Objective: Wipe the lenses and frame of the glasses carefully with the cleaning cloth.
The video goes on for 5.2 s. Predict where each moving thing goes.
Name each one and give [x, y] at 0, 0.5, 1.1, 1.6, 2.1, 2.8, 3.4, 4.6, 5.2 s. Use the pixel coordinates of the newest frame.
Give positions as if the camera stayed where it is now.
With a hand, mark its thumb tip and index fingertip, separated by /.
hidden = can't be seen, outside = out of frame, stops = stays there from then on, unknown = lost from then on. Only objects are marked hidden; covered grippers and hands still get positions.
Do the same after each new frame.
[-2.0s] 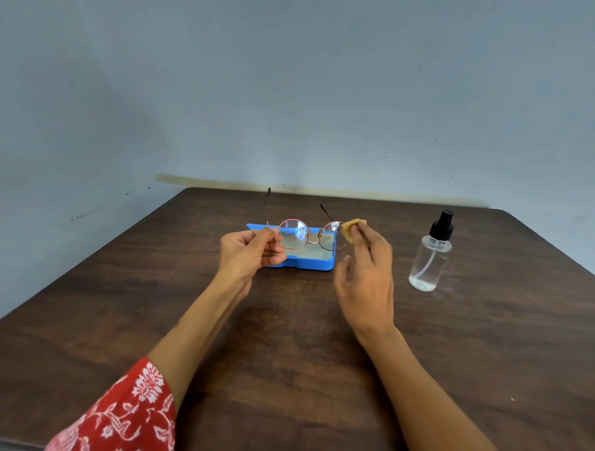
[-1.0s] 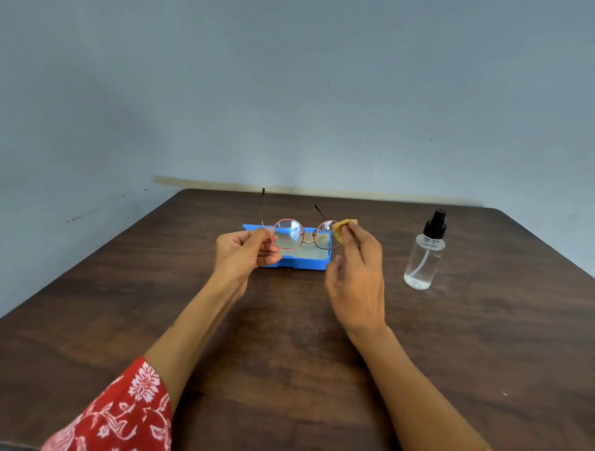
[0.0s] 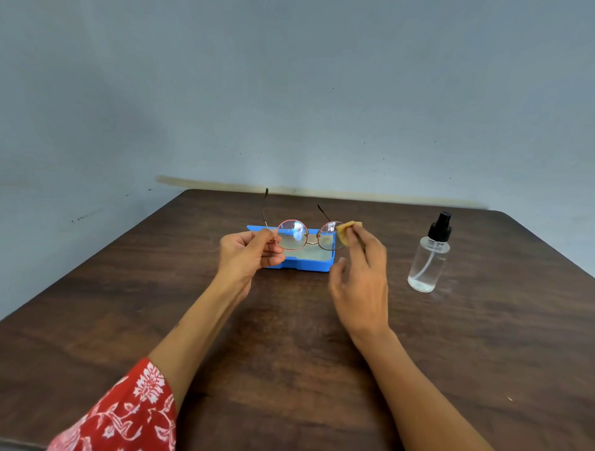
yellow cleaning cloth: [345, 232] [345, 232] [325, 236] [309, 240] [313, 238] [322, 236] [332, 234] [327, 231] [347, 232]
right hand: [348, 259]/[352, 228] [346, 262]/[353, 229] [331, 264]/[332, 233] [318, 269]/[315, 238] [320, 267]/[316, 237] [327, 264]/[325, 234] [336, 263]/[334, 234] [336, 259]/[332, 228] [352, 258]/[355, 229]

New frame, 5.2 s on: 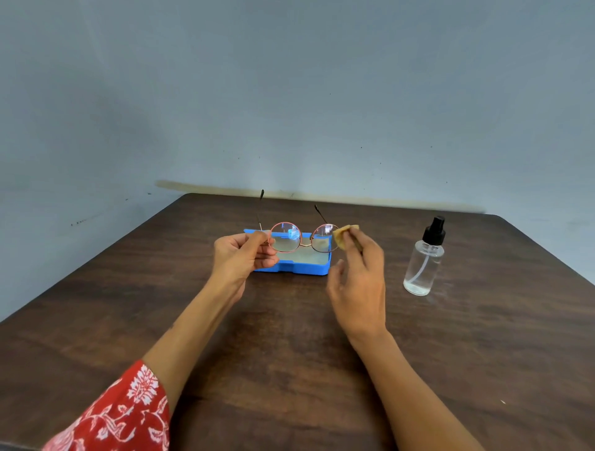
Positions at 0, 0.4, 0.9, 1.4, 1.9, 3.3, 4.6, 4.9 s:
round metal-framed glasses: [306, 240] [308, 242] [303, 236] [300, 229] [324, 266] [325, 282] stops
yellow cleaning cloth: [342, 234] [330, 232] [315, 238] [296, 263] [366, 259] [367, 257] [367, 258] [375, 238]
left hand: [269, 233]/[273, 242] [270, 234]/[276, 244] [264, 229]/[269, 240] [261, 224]/[266, 235] [289, 244]/[290, 250] [290, 274]/[292, 266] [292, 277]/[293, 272] [293, 278]/[294, 271]
right hand: [347, 260]/[350, 231] [337, 261]/[335, 232] [326, 265]/[318, 237] [308, 267]/[302, 254] [367, 261]/[363, 252] [362, 255]/[370, 250] [361, 258]/[368, 254] [370, 236]/[378, 230]

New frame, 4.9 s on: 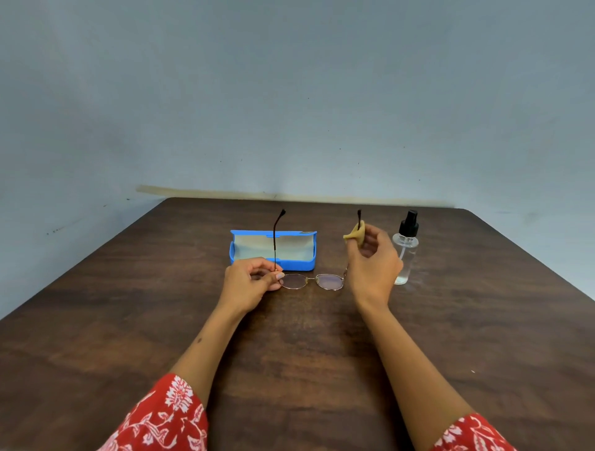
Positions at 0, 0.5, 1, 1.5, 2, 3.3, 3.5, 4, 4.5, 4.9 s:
yellow cleaning cloth: [356, 233] [352, 238] [350, 236] [354, 221] [350, 233] [349, 227] [344, 253] [350, 207] [352, 182] [278, 247]
right hand: [352, 232]/[359, 226] [349, 236]/[354, 233] [348, 232]/[351, 232] [350, 216]/[354, 214] [348, 229]/[351, 228] [347, 224]/[349, 222] [341, 254]/[341, 253] [347, 206]/[349, 203] [349, 177]/[352, 176] [279, 253]/[277, 245]

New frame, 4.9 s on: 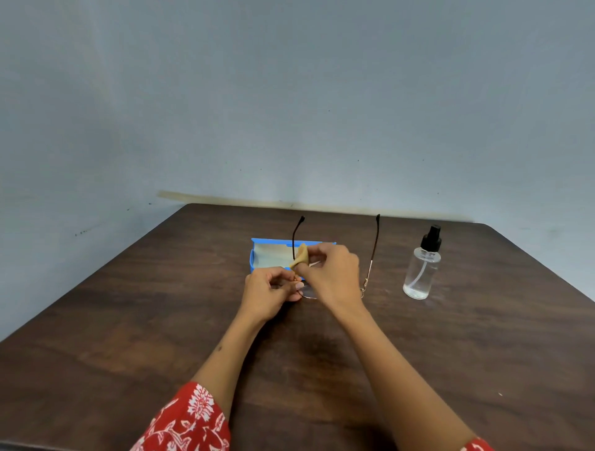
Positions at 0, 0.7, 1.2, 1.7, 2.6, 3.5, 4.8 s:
yellow cleaning cloth: [300, 257] [293, 253] [295, 245] [296, 238] [296, 239] [296, 242] [295, 244]
right hand: [301, 263]/[299, 255] [293, 258]/[290, 249] [293, 249]/[291, 242] [294, 242]/[292, 237] [294, 242]/[292, 237] [295, 247]/[293, 239] [294, 250]/[291, 242]

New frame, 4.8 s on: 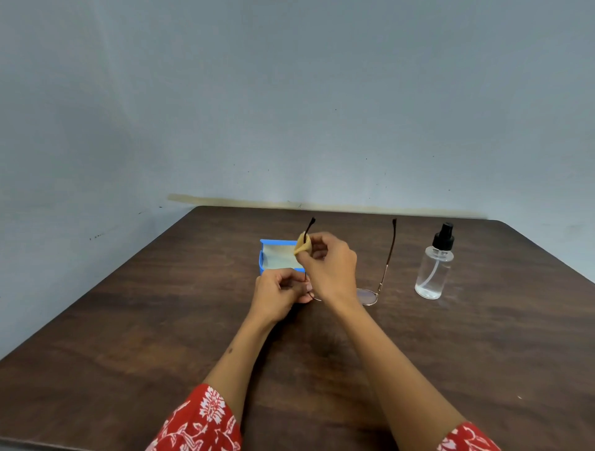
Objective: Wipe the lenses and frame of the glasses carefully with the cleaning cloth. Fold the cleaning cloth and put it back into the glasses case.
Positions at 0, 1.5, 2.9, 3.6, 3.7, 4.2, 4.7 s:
round metal-framed glasses: [346, 292] [343, 292] [380, 303] stops
yellow cleaning cloth: [303, 245] [325, 210] [416, 302] [336, 326] [331, 322] [325, 326] [321, 319]
left hand: [302, 289]/[306, 283] [311, 285]/[309, 283] [346, 303]/[336, 282] [320, 321]/[325, 316] [316, 319]/[320, 315] [317, 319]/[322, 316] [311, 314]/[315, 298]
right hand: [302, 251]/[299, 243] [322, 212]/[323, 208] [412, 314]/[415, 289] [345, 318]/[329, 323] [339, 313]/[323, 317] [329, 308]/[311, 306] [337, 313]/[324, 311]

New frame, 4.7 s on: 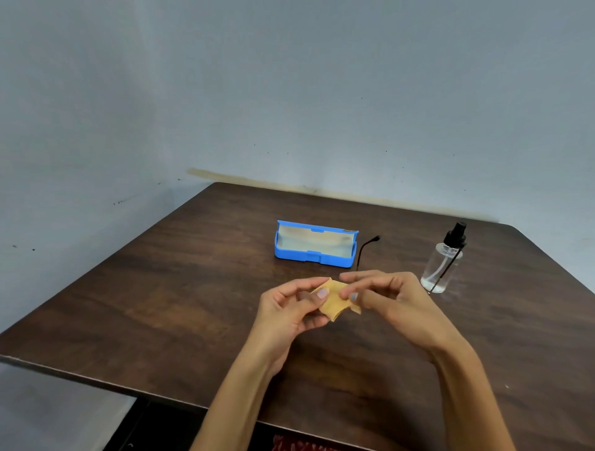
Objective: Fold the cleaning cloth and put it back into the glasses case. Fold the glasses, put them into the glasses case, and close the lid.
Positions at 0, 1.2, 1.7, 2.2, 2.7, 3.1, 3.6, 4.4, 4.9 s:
round metal-framed glasses: [389, 285] [389, 285] [389, 285] [389, 285] [389, 285] [389, 285] [389, 285] [389, 285] [387, 296]
yellow cleaning cloth: [334, 299] [281, 274] [304, 242] [306, 242] [302, 248] [300, 249] [300, 247] [307, 248] [307, 248]
left hand: [325, 293]/[329, 280] [258, 272]/[256, 268] [284, 230]/[283, 239] [285, 234]/[280, 241] [277, 243]/[272, 239] [269, 245]/[262, 234] [274, 236]/[264, 226] [355, 283]/[351, 272] [351, 281]/[353, 279]
right hand: [349, 295]/[337, 292] [306, 273]/[304, 276] [330, 237]/[333, 244] [333, 235]/[334, 245] [325, 246]/[334, 248] [332, 253]/[342, 241] [325, 257]/[342, 236] [442, 282]/[447, 273] [426, 297]/[422, 288]

